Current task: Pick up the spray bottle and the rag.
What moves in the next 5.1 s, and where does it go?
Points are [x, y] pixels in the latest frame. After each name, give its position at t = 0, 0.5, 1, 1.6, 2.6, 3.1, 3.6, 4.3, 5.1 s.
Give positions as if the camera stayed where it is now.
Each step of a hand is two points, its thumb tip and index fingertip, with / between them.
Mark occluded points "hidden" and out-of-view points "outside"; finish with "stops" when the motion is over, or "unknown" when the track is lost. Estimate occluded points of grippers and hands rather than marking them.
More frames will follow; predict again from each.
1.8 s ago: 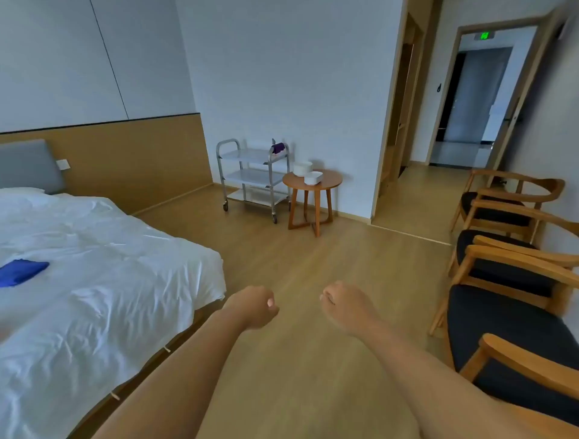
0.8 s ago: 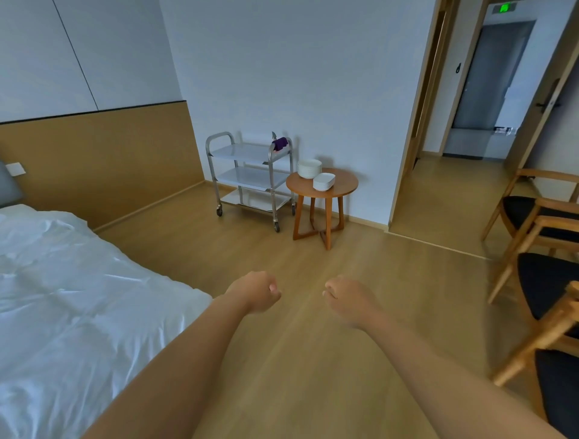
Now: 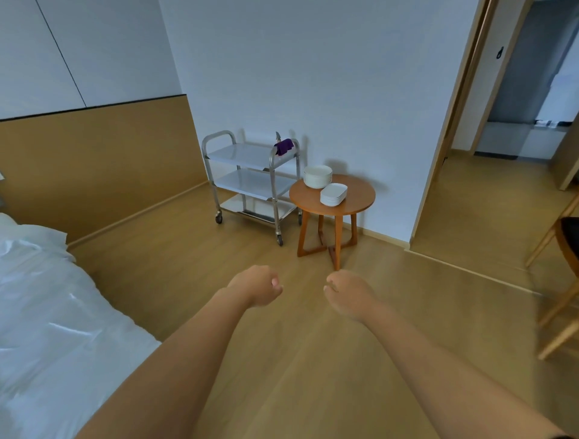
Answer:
left hand: [280, 283]/[277, 286] [273, 227]/[271, 230] [265, 189]/[263, 194] [280, 166]/[279, 171] [269, 146]/[268, 149] [267, 141]/[266, 144] [275, 136]/[273, 138] [276, 136]/[275, 138] [283, 142]/[277, 139]
right hand: [327, 282]/[337, 294] [304, 230]/[308, 233] [288, 191]/[291, 194] [297, 171]/[300, 170] [281, 154]/[281, 152] [279, 146]/[279, 149] [283, 135]/[286, 140] [282, 140]/[292, 143] [284, 141]/[289, 143]

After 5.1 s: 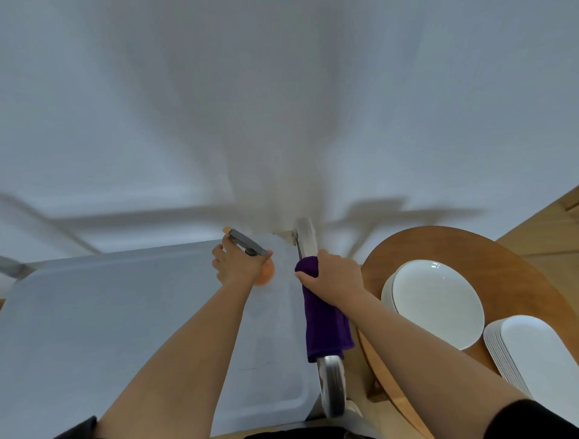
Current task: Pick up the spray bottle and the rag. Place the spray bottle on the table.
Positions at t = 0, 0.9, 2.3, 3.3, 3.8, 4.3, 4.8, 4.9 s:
orange spray bottle with gray trigger: [257, 262] [291, 276] [532, 322] [518, 273] [500, 276] [498, 280] [485, 283] [486, 282]
purple rag: [324, 312] [343, 309] [576, 340] [549, 276] [514, 289] [530, 289] stops
left hand: [270, 250]/[229, 237] [294, 239]/[270, 214] outside/[551, 270] [532, 248]/[506, 235] [514, 258]/[485, 246] [517, 272]/[483, 253] [523, 284]/[483, 270] [520, 284]/[483, 273]
right hand: [297, 267]/[321, 266] [347, 260]/[353, 270] outside [558, 262]/[553, 259] [538, 285]/[539, 278] [503, 293]/[498, 256] [490, 287]/[483, 260] [485, 285]/[482, 260]

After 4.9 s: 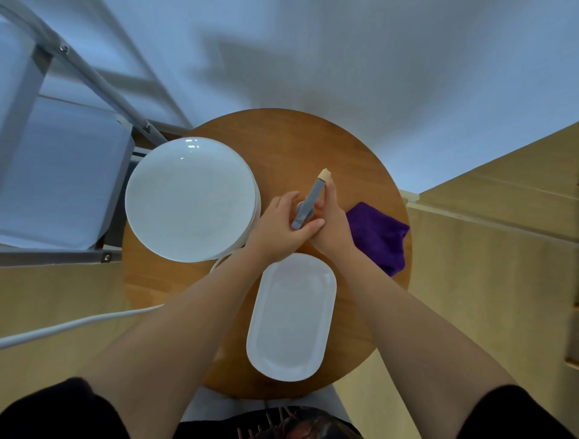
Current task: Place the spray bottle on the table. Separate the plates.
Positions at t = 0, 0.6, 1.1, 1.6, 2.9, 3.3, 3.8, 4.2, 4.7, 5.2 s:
orange spray bottle with gray trigger: [308, 206] [324, 221] [328, 291] [305, 396] outside outside outside outside [223, 438] [251, 438]
white oval plate: [291, 317] [291, 317] [295, 320] [283, 294] outside outside [24, 382] [134, 390] [158, 338] [165, 347]
left hand: [323, 219]/[304, 192] [277, 269]/[266, 268] [265, 281]/[257, 284] [244, 266]/[250, 255] [35, 329]/[43, 216] [28, 336]/[30, 246] [57, 368]/[73, 296] [136, 395]/[143, 364] [161, 347]/[163, 331] [164, 333]/[173, 359]
right hand: [301, 209]/[321, 176] [308, 213]/[333, 179] [310, 279]/[334, 238] [292, 370]/[317, 323] outside outside outside [205, 424]/[210, 412] [212, 387]/[221, 367] [239, 387]/[250, 359]

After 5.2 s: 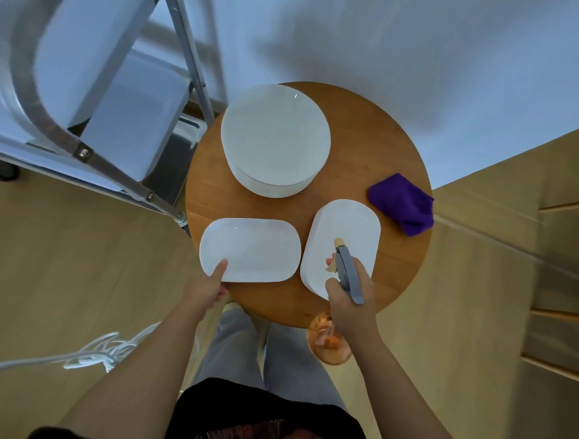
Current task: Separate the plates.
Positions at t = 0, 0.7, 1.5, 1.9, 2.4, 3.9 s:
orange spray bottle with gray trigger: [337, 314] [377, 341] [389, 329] [365, 339] [347, 344] [310, 342]
white oval plate: [250, 250] [266, 261] [266, 261] [266, 261] [266, 261] hidden
white oval plate: [344, 244] [344, 244] [360, 240] [347, 220] [267, 249] [228, 257]
left hand: [222, 257]/[225, 283] [315, 270]/[302, 276] [304, 234]/[308, 232] [289, 228]/[292, 224] [220, 245]/[227, 242] [277, 246]/[276, 244]
right hand: [329, 274]/[333, 258] [369, 289]/[372, 289] [377, 271]/[386, 280] [332, 281]/[335, 278] [331, 290]/[333, 294] [307, 286]/[308, 290]

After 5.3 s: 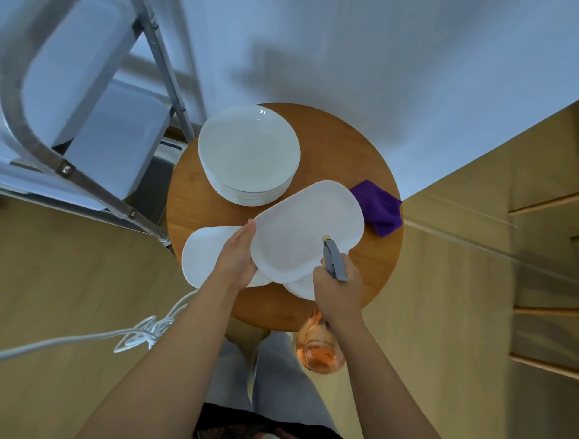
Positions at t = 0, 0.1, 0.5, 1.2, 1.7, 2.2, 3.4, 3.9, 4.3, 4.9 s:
orange spray bottle with gray trigger: [324, 321] [314, 324] [293, 350] [287, 362] [275, 356] [298, 348] [337, 333] [320, 346] [300, 353] [285, 352]
white oval plate: [307, 231] [303, 229] [268, 232] [214, 264] [222, 254] [216, 254] [216, 254] [216, 254] [216, 254] hidden
white oval plate: [302, 287] [302, 287] [302, 287] [302, 287] [302, 287] [302, 287] [307, 234] [273, 241] [227, 254] [226, 253]
left hand: [254, 221]/[262, 218] [252, 216]/[263, 213] [218, 227]/[224, 224] [181, 238]/[191, 245] [186, 240]/[184, 233] [285, 264]/[277, 266] [264, 241]/[264, 233] [232, 243]/[233, 236] [190, 241]/[193, 238] [188, 228]/[189, 222]
right hand: [319, 266]/[322, 268] [301, 266]/[304, 263] [285, 291]/[287, 295] [277, 304]/[277, 309] [266, 298]/[265, 300] [297, 294]/[297, 297] [318, 283]/[323, 282] [308, 297]/[308, 298] [282, 298]/[282, 301] [271, 294]/[272, 297]

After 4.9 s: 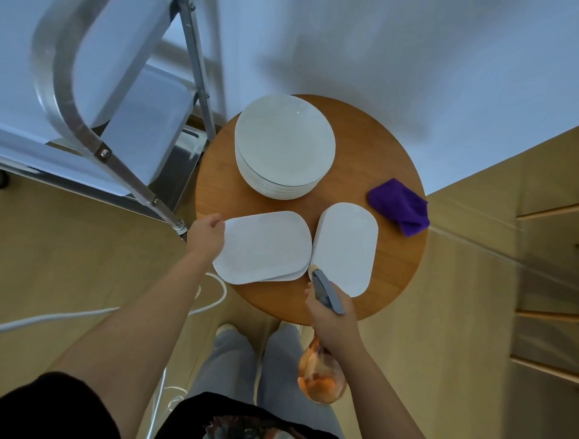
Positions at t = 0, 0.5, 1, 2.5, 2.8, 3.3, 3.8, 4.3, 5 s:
orange spray bottle with gray trigger: [323, 348] [336, 346] [366, 337] [385, 310] [376, 312] [348, 333] [324, 346] [317, 348] [364, 341]
white oval plate: [346, 249] [346, 249] [346, 249] [346, 230] [337, 226] [301, 222] [251, 255] [264, 249] [260, 249]
left hand: [219, 219]/[218, 213] [286, 247]/[285, 246] [317, 265]/[310, 274] [311, 219]/[318, 221] [305, 218]/[308, 215] [261, 217]/[271, 216] [225, 232]/[228, 237] [234, 225]/[222, 210] [321, 249]/[312, 245]
right hand: [306, 290]/[310, 293] [326, 292]/[327, 294] [351, 284]/[354, 283] [369, 266]/[376, 264] [354, 264]/[363, 265] [333, 287]/[336, 286] [307, 297]/[310, 300] [300, 299]/[300, 298] [347, 292]/[352, 292]

